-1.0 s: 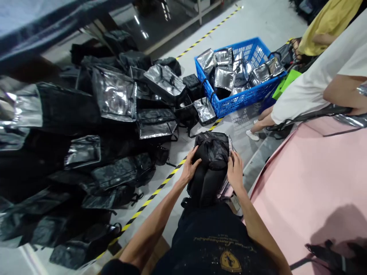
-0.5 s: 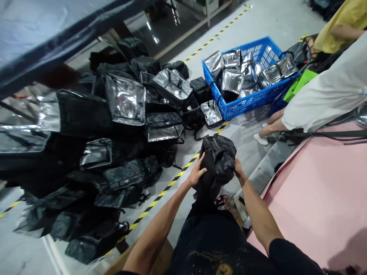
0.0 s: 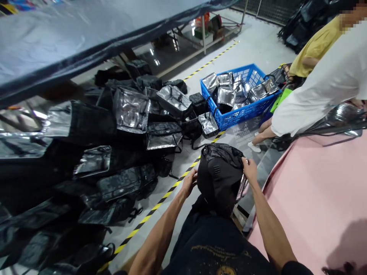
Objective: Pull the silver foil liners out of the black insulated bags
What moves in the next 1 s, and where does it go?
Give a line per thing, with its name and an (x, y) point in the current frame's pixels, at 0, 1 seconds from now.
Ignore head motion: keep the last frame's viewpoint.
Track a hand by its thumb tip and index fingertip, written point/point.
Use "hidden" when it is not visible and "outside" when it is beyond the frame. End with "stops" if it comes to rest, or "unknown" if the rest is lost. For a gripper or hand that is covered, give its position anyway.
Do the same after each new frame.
left hand: (195, 166)/(199, 169) (199, 171)/(199, 160)
right hand: (244, 156)/(245, 164) (237, 149)/(245, 157)

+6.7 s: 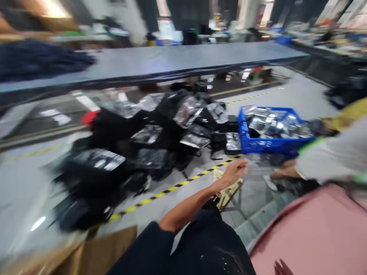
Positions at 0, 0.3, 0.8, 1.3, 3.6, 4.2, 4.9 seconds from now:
left hand: (245, 170)/(248, 164) (270, 184)/(271, 181) (253, 169)/(253, 165) (252, 167)/(250, 163) stops

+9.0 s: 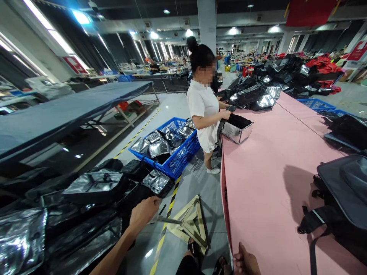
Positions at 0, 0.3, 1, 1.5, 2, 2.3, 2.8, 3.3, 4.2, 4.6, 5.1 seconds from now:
black insulated bag with silver liner: (237, 128) (237, 128) (237, 128) (237, 128) (237, 128) (237, 128) (296, 224) (259, 230) (199, 243) (186, 224) (187, 218)
left hand: (156, 202)/(160, 203) (155, 203)/(159, 204) (155, 202)/(159, 202) (157, 201)/(160, 201) (158, 200)/(161, 200) (159, 200)/(161, 199) (159, 201)/(162, 201) (169, 204)/(171, 198) (117, 272)/(128, 249) (124, 233)/(128, 221) (141, 208)/(146, 197)

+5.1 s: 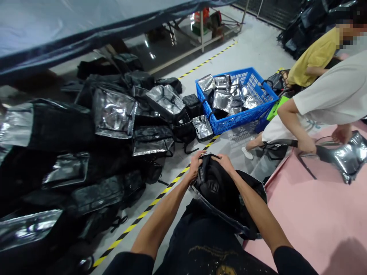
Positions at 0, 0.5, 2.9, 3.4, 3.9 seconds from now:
black insulated bag with silver liner: (227, 192) (222, 201) (232, 226) (248, 215) (251, 261)
left hand: (202, 161)/(206, 152) (200, 162)/(206, 163) unknown
right hand: (211, 157)/(216, 161) (214, 161)/(221, 168) (258, 210)/(257, 189) (247, 200)/(244, 186) (258, 225)/(251, 208)

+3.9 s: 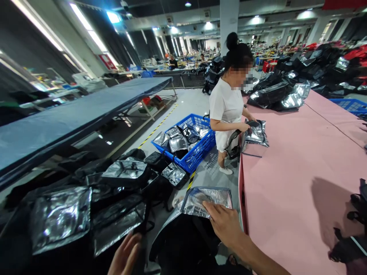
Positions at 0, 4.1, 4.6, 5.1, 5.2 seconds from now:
black insulated bag with silver liner: (189, 233) (187, 201) (185, 207) (189, 209) (189, 210)
right hand: (213, 213)/(202, 203) (196, 185)/(196, 178) (201, 190)/(201, 186) unknown

